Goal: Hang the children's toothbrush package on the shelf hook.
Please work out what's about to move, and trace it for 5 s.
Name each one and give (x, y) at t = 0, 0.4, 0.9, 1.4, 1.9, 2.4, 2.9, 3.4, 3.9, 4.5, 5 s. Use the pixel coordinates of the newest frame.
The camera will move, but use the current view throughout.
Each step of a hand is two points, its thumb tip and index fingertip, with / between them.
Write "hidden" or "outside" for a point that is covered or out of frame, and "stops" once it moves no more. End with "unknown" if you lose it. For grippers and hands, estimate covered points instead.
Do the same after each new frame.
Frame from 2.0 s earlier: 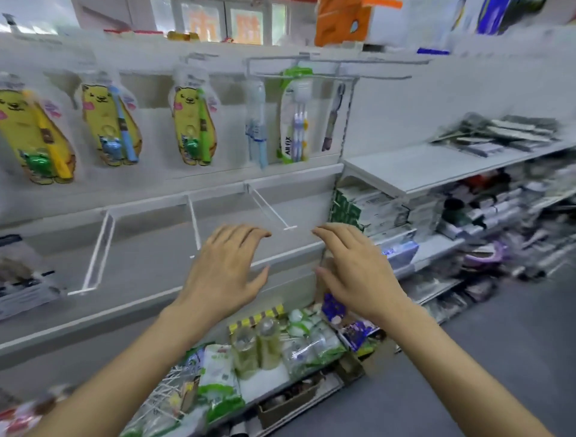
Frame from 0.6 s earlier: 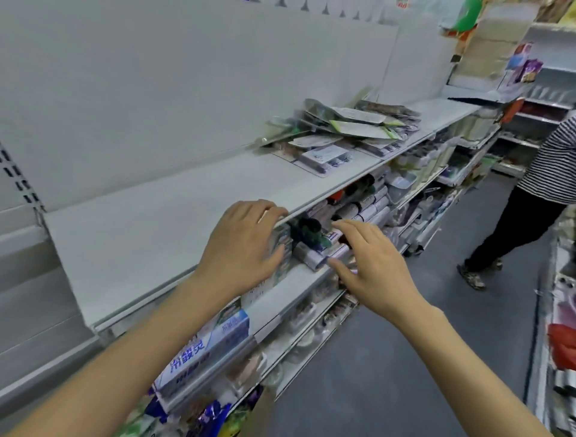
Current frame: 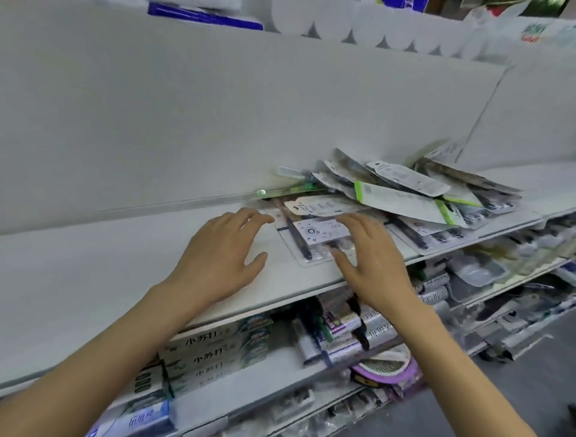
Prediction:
yellow bear package with blue toothbrush: (322, 206) (322, 206) (326, 197) (261, 188) (67, 261) hidden hidden hidden hidden hidden hidden
yellow bear package with blue toothbrush: (333, 184) (333, 184) (332, 176) (306, 150) (169, 185) outside hidden hidden hidden hidden hidden
left hand: (265, 251)/(270, 216) (300, 211)/(311, 189) (297, 200)/(310, 195) (239, 160)/(236, 161) (12, 220)/outside unknown
right hand: (336, 250)/(342, 221) (357, 211)/(346, 190) (357, 200)/(353, 199) (319, 132)/(318, 137) (190, 157)/(190, 160) outside unknown

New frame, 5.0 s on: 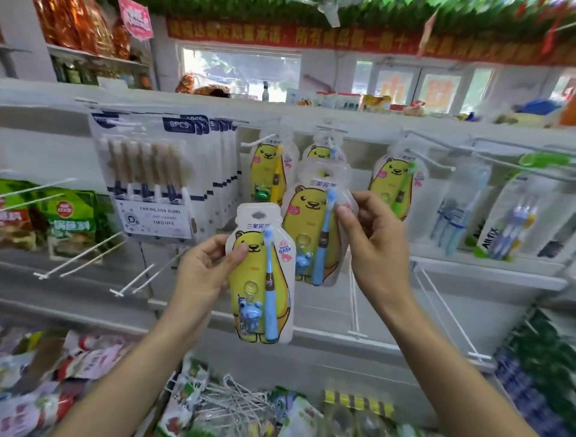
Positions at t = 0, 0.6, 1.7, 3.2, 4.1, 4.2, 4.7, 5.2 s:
yellow bear package with blue toothbrush: (261, 275) (243, 282) (246, 285) (304, 286) (316, 207) (316, 204) (320, 198) (323, 196)
yellow bear package with blue toothbrush: (317, 223) (300, 195) (314, 180) (318, 175) hidden hidden hidden hidden
left hand: (246, 250)/(247, 244) (232, 261)/(237, 254) (241, 269)/(241, 265) (293, 290)/(298, 277) (301, 270)/(299, 245) (302, 265)/(300, 241) (311, 260)/(310, 232) (307, 246)/(308, 227)
right hand: (341, 205)/(335, 203) (341, 181)/(335, 180) (338, 163)/(334, 162) (328, 265)/(325, 263) (346, 181)/(337, 178) (345, 178)/(336, 174) (347, 173)/(339, 177) (350, 168)/(342, 164)

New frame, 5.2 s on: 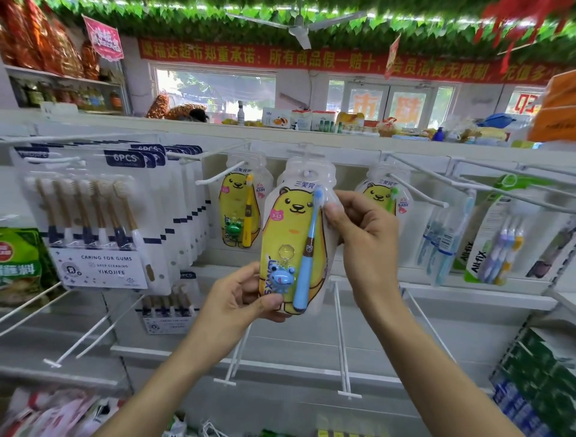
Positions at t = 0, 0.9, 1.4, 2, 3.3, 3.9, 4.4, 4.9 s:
yellow bear package with blue toothbrush: (299, 238) (296, 206) (298, 210) stops
left hand: (284, 295)/(285, 270) (285, 242)/(288, 232) (290, 286)/(290, 278) (398, 400)/(397, 348) outside outside outside outside
right hand: (329, 203)/(319, 199) (316, 182)/(313, 191) (337, 257)/(338, 246) (474, 423)/(477, 368) outside outside outside outside

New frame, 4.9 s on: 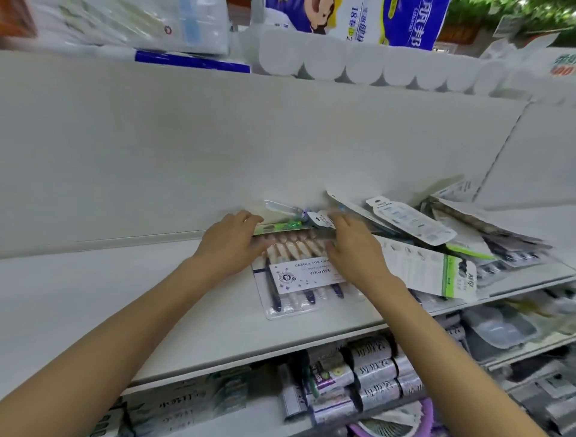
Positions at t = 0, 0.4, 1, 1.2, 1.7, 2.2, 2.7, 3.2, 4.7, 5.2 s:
yellow bear package with blue toothbrush: (324, 221) (322, 220) (310, 199) (289, 191) (124, 222) outside hidden hidden hidden hidden
yellow bear package with green toothbrush: (279, 227) (284, 228) (239, 241) (204, 252) (73, 347) outside hidden hidden hidden hidden
left hand: (269, 238)/(260, 221) (267, 229)/(255, 233) (226, 244)/(225, 219) (188, 247)/(188, 229) (28, 354)/(21, 308) unknown
right hand: (331, 241)/(331, 219) (340, 230)/(334, 225) (324, 193)/(316, 192) (307, 179)/(299, 175) (150, 181)/(124, 182) outside unknown

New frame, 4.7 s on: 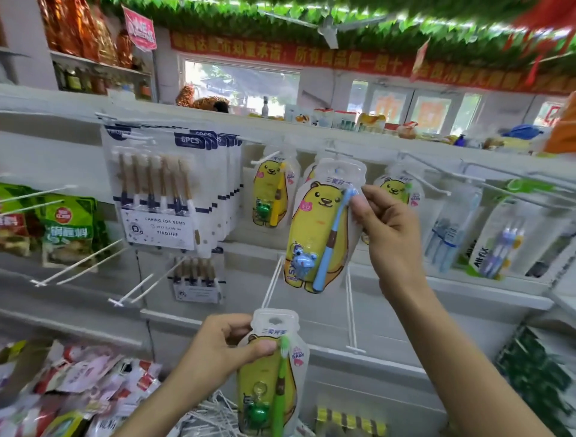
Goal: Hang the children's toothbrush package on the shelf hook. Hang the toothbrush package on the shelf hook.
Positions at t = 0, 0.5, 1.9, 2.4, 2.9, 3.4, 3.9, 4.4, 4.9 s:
yellow bear package with blue toothbrush: (324, 227) (320, 213) (321, 195) stops
yellow bear package with green toothbrush: (272, 377) (261, 355) (382, 313) (438, 282) (436, 255) (418, 237) (400, 212) stops
left hand: (276, 348)/(283, 327) (270, 336)/(276, 321) (379, 292)/(371, 278) (404, 342)/(404, 315) (398, 306)/(405, 284) (388, 277)/(395, 260) (381, 248)/(382, 236) (364, 263)/(364, 264) (445, 331)/(448, 297)
right hand: (355, 196)/(342, 190) (343, 183)/(333, 181) (394, 296)/(391, 288) (461, 266)/(455, 252) (456, 239)/(452, 227) (434, 221)/(430, 211) (415, 201)/(417, 206) (423, 228)/(429, 223) (503, 350)/(506, 322)

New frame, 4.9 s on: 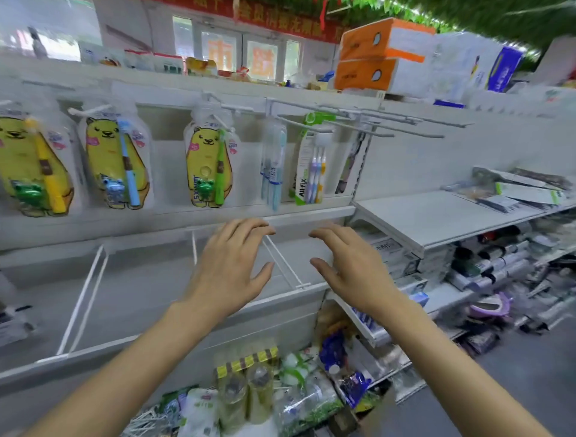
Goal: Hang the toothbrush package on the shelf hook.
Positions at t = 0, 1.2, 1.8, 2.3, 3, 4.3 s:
white six-pack of toothbrushes: (491, 200) (491, 200) (491, 200) (491, 200) (499, 204) (508, 211)
green All-fix toothbrush pack: (529, 193) (529, 193) (529, 193) (529, 193) (530, 191) (514, 185)
left hand: (270, 263)/(269, 232) (525, 274)/(519, 250) (525, 220)/(517, 206) (514, 196)/(490, 193) (506, 206)/(477, 198) (521, 228)/(489, 212)
right hand: (313, 260)/(313, 236) (566, 290)/(565, 268) (551, 236)/(549, 221) (551, 210)/(548, 197) (535, 207)/(536, 196) (523, 191)/(523, 189)

